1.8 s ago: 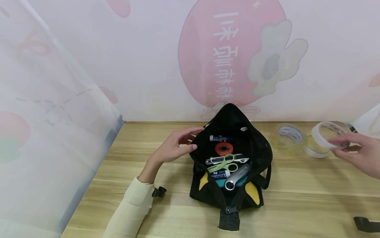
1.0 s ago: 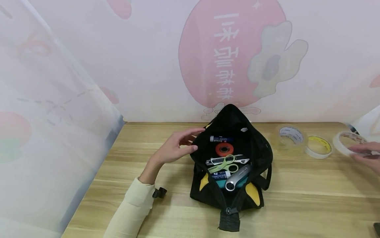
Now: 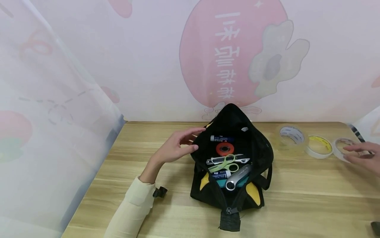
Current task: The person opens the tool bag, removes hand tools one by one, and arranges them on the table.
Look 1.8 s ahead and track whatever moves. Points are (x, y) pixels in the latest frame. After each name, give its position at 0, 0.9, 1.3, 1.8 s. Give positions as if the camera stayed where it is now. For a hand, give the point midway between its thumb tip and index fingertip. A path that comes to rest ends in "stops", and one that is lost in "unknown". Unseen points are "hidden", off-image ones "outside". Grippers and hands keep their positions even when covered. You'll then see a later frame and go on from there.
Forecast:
right hand: (331, 152) (307, 140) (296, 135) unknown

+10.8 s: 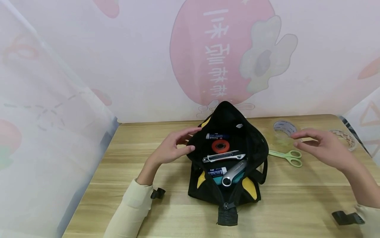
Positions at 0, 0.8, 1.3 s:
right hand: (284, 140) (271, 137) unknown

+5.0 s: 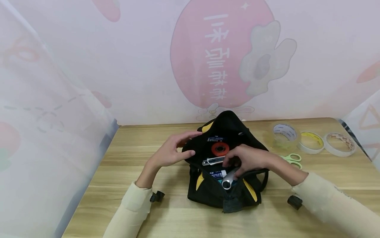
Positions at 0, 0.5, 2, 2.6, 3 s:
silver stapler: (232, 176) (229, 174) (228, 170) (223, 160) (225, 149)
right hand: (221, 172) (221, 172) (220, 169) (214, 160) (217, 149)

